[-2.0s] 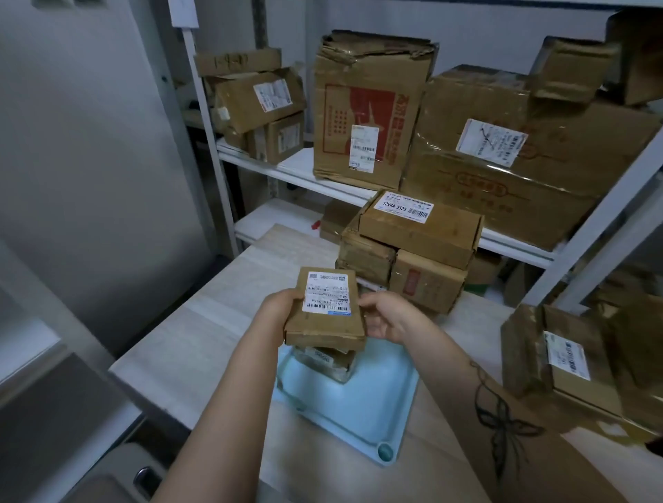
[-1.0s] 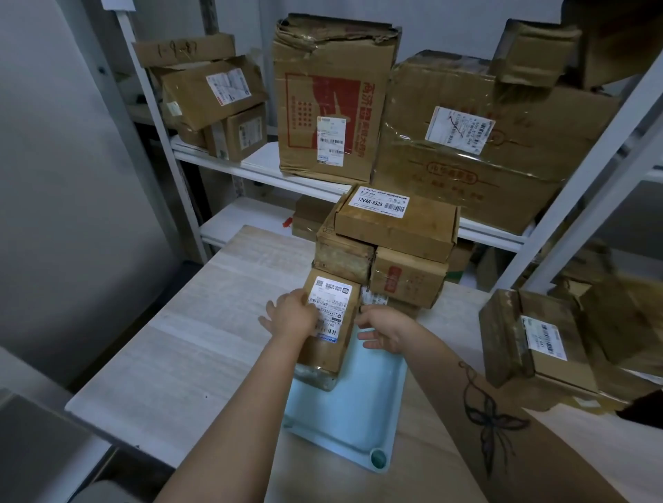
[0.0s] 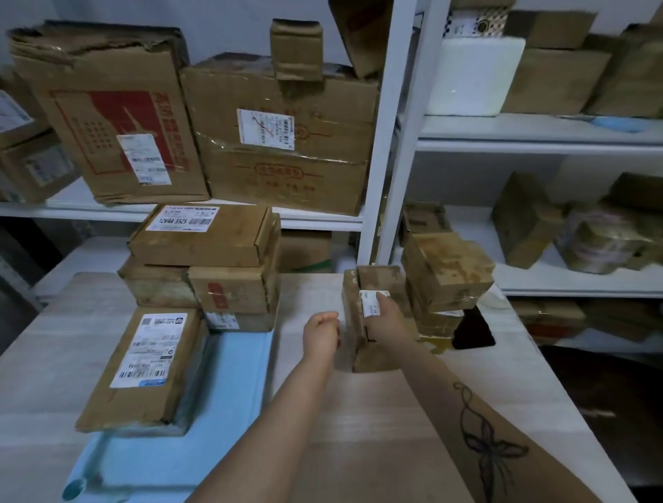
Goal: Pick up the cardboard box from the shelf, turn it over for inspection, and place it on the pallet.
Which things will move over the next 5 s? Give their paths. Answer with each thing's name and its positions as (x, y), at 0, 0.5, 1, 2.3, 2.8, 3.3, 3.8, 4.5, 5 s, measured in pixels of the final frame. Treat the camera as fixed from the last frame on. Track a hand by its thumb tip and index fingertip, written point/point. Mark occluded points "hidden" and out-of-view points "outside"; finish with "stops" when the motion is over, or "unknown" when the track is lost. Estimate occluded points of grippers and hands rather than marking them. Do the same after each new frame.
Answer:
flat cardboard box with small barcode label: (379, 301) (383, 304) (360, 296) (333, 300) (334, 303) (328, 312) (318, 292) (328, 300) (316, 301)
left hand: (332, 322)/(338, 313) (377, 332)/(376, 328) (342, 321)/(345, 314) (356, 293)/(334, 276) (313, 309)/(334, 304) (306, 312)/(310, 299) (275, 264)/(311, 292) (299, 316)/(306, 292) (291, 301)/(292, 288)
right hand: (365, 312)/(376, 292) (385, 321)/(397, 305) (380, 297)/(383, 302) (346, 286)/(338, 291) (351, 292)/(344, 300) (344, 304)/(340, 298) (353, 322)/(343, 289) (346, 315)/(342, 281) (336, 306)/(338, 275)

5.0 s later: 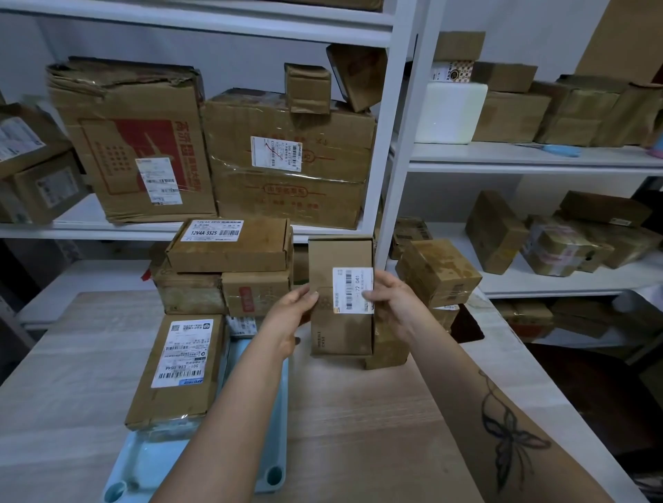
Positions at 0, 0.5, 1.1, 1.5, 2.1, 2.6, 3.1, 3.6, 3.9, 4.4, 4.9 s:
flat cardboard box with small barcode label: (342, 296) (306, 301) (251, 313) (223, 329) (187, 357) (187, 360) (183, 363) stops
long cardboard box with white OSTREE print: (386, 344) (386, 344) (386, 344) (386, 344) (386, 344) (386, 344) (386, 344) (386, 344) (386, 344) (383, 312) (381, 314)
left hand: (320, 296)/(318, 286) (291, 300)/(306, 298) (245, 307)/(283, 312) (203, 322)/(217, 321) (152, 343)/(147, 351) (143, 357)/(143, 368) (178, 332)/(184, 321) (275, 310)/(281, 306) (331, 310)/(338, 307) (372, 312)/(373, 311) (392, 337)/(372, 331)
right hand: (362, 297)/(359, 273) (322, 279)/(318, 260) (287, 298)/(270, 274) (244, 294)/(238, 290) (216, 356)/(207, 348) (213, 354)/(208, 348) (232, 340)/(232, 338) (303, 311)/(298, 309) (351, 312)/(346, 310) (385, 316)/(397, 313) (392, 319)/(398, 327)

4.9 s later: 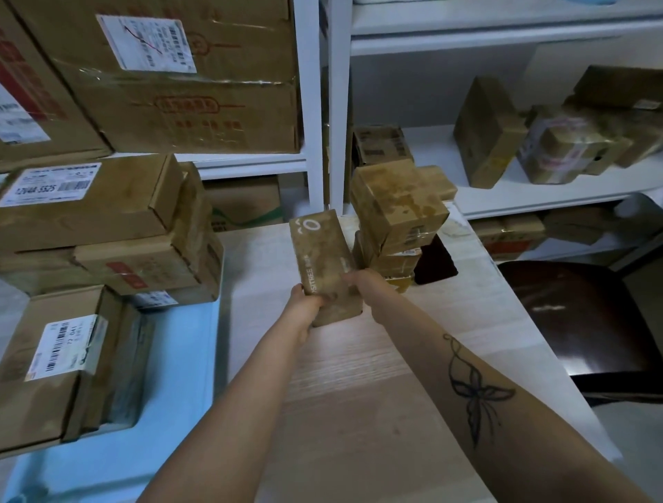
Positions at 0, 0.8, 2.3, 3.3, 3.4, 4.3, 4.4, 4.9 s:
long cardboard box with white OSTREE print: (325, 267) (282, 259) (276, 303) (260, 317) (264, 310) (247, 313) (249, 308) (252, 303)
left hand: (335, 297)/(315, 288) (268, 276)/(267, 288) (279, 338)/(226, 302) (154, 279)/(229, 288) (149, 279)/(219, 293) (196, 301)/(229, 299) (195, 323)/(228, 297) (219, 358)/(195, 263)
right hand: (336, 273)/(349, 278) (301, 268)/(311, 250) (253, 299)/(299, 285) (260, 291)/(263, 275) (304, 252)/(258, 271) (259, 259)/(249, 273) (249, 256)/(257, 250) (253, 239)/(243, 251)

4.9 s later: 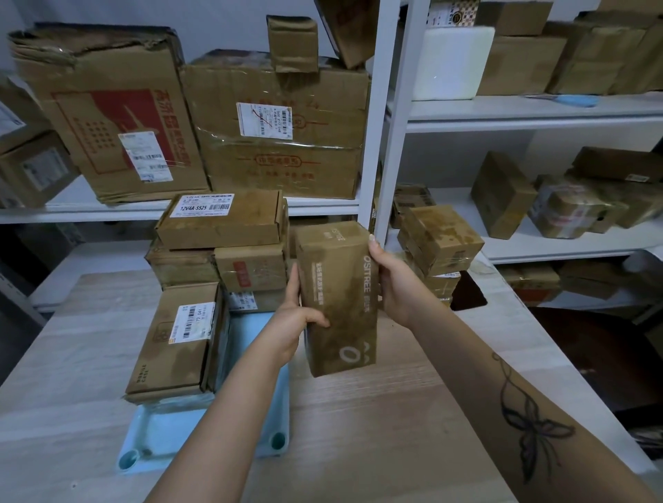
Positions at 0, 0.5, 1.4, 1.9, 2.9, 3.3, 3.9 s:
long cardboard box with white OSTREE print: (338, 298) (349, 277) (345, 278) (338, 269) (322, 292) (296, 275) (198, 291)
left hand: (326, 328)/(305, 262) (313, 263)/(316, 257) (318, 260)/(337, 268) (296, 279)/(321, 276) (317, 303)/(319, 297) (260, 293)/(281, 294) (152, 300)/(179, 307)
right hand: (364, 239)/(347, 251) (365, 262)/(365, 228) (380, 238)/(364, 247) (371, 246)/(376, 262) (344, 270)/(345, 266) (336, 251)/(328, 246) (228, 276)/(236, 251)

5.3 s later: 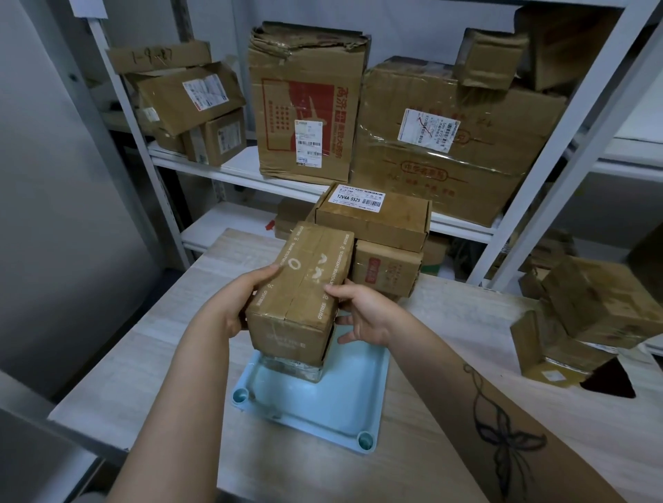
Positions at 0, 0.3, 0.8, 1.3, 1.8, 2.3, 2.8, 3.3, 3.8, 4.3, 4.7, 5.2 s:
long cardboard box with white OSTREE print: (300, 291) (303, 293) (309, 292) (282, 288) stops
small stained cardboard box: (603, 300) (603, 300) (603, 300) (603, 300) (603, 300) (603, 300) (603, 299) (582, 281) (534, 283) (488, 328) (481, 332) (469, 331)
left hand: (283, 264)/(288, 283) (286, 248)/(282, 265) (299, 232)/(304, 212) (393, 241)/(404, 234) (486, 298)/(503, 296) (578, 306)/(586, 309) (645, 307)/(656, 315) (618, 298)/(565, 285) (547, 310)/(520, 285) (502, 346)/(475, 319) (492, 344)/(452, 306) (488, 327)/(467, 310)
right hand: (323, 290)/(321, 286) (329, 286)/(331, 282) (337, 258)/(343, 248) (412, 259)/(406, 252) (544, 284)/(543, 278) (614, 293)/(611, 277) (624, 305)/outside (632, 298)/(653, 295) (587, 296)/(557, 295) (521, 317)/(522, 303) (500, 316)/(517, 312) (514, 302)/(505, 318)

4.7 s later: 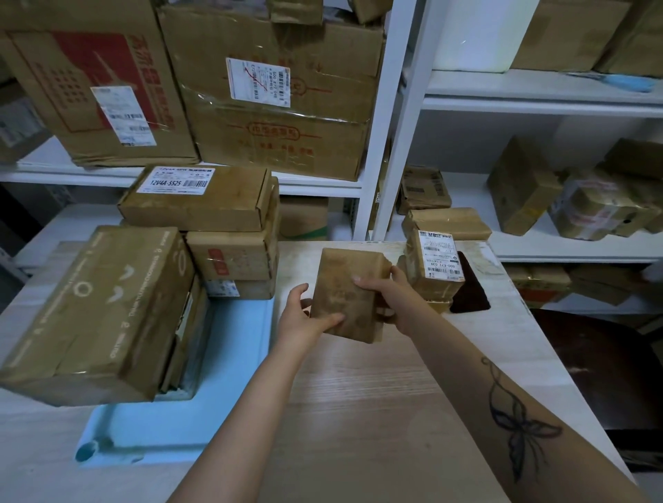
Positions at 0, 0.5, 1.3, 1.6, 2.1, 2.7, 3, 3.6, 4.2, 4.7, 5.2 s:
small stained cardboard box: (350, 294) (339, 296) (346, 285) (344, 285) (334, 293) (299, 315) (271, 320) (229, 322) (227, 325) (226, 331) (227, 342)
left hand: (346, 311)/(310, 279) (335, 296)/(324, 279) (317, 278)/(331, 287) (335, 293)/(331, 279) (311, 299)/(307, 286) (304, 313)/(292, 309) (284, 313)/(248, 306) (261, 328)/(212, 310) (259, 343)/(214, 313) (260, 337)/(231, 312) (315, 311)/(315, 304)
right hand: (350, 279)/(375, 267) (363, 261)/(365, 276) (346, 280)/(349, 284) (360, 261)/(354, 278) (345, 278)/(359, 290) (322, 308)/(325, 304) (297, 312)/(298, 308) (258, 323)/(256, 328) (249, 331)/(244, 332) (260, 330)/(267, 338) (324, 299)/(323, 298)

